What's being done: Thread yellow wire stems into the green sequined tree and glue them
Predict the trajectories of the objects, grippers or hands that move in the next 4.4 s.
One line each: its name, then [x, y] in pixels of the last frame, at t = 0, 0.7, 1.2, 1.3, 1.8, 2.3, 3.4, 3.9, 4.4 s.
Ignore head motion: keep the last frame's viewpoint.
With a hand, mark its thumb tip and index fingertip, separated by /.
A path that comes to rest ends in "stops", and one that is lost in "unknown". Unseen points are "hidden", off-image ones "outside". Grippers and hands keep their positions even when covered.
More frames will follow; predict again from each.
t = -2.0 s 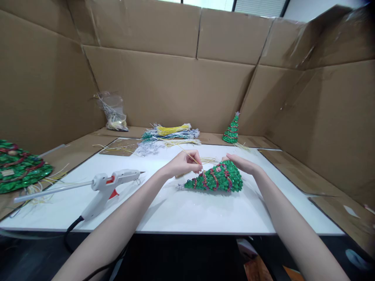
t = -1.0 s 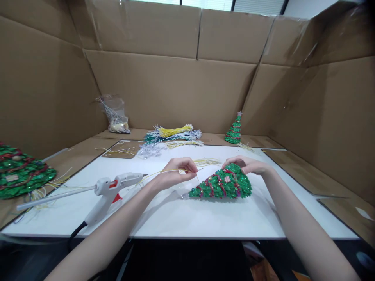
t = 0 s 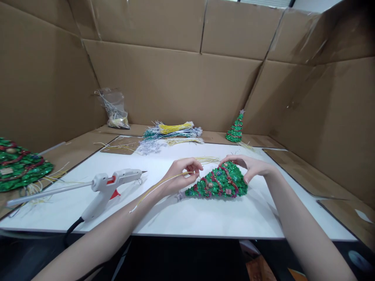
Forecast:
yellow wire stem: [161, 183] [162, 186] [164, 188] [164, 187] [165, 189] [165, 202] [169, 192] [176, 181] [171, 179]
right hand: [247, 184]/[221, 166] [236, 175]/[220, 161] [238, 147]/[225, 148] [237, 147]/[225, 150] [235, 154]/[237, 164] [235, 160]/[243, 170] [235, 165]/[241, 171] [233, 166]/[239, 172] [233, 166]/[237, 171]

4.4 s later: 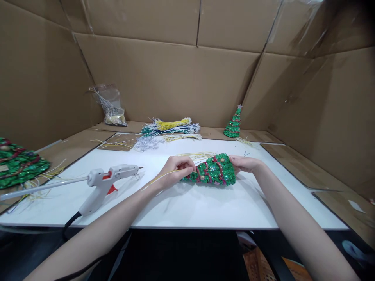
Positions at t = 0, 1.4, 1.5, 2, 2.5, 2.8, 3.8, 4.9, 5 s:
yellow wire stem: [167, 174] [178, 170] [178, 170] [177, 168] [183, 171] stops

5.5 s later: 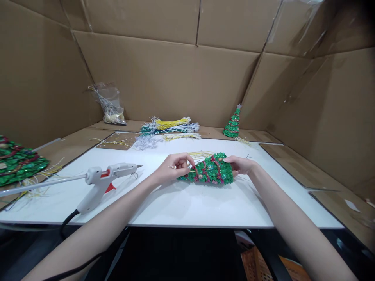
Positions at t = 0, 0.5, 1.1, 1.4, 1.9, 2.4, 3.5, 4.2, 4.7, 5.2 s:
yellow wire stem: [183, 169] [185, 170] [188, 169] [188, 168] [189, 169] [187, 169] [191, 169] [190, 170] [191, 169] hidden
left hand: [191, 170]/[194, 168] [193, 172]/[194, 169] [191, 170]/[193, 169] [190, 172]/[193, 169] [190, 172]/[192, 168] [185, 172]/[189, 171] [192, 172]/[194, 171] [188, 174]/[189, 172] stops
right hand: [222, 160]/[227, 170] [221, 161]/[226, 169] [221, 161]/[220, 168] [221, 161]/[220, 168] [221, 161]/[225, 168] [221, 161]/[226, 168] [221, 162]/[221, 168] [222, 162]/[221, 168] [221, 162]/[218, 172] [221, 161]/[223, 169]

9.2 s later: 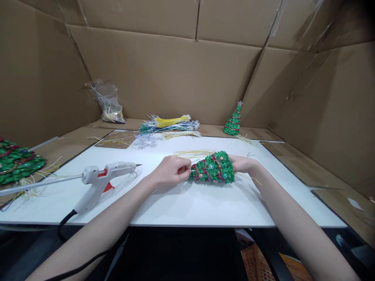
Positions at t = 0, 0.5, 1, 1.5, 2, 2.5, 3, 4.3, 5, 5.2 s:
left hand: [187, 171]/[185, 175] [187, 172]/[185, 176] [188, 172]/[186, 177] [187, 173]/[186, 177] [186, 172]/[185, 175] [188, 172]/[183, 174] [190, 172]/[182, 173] [191, 170]/[190, 171] [194, 170]/[193, 173] [194, 173]/[194, 173]

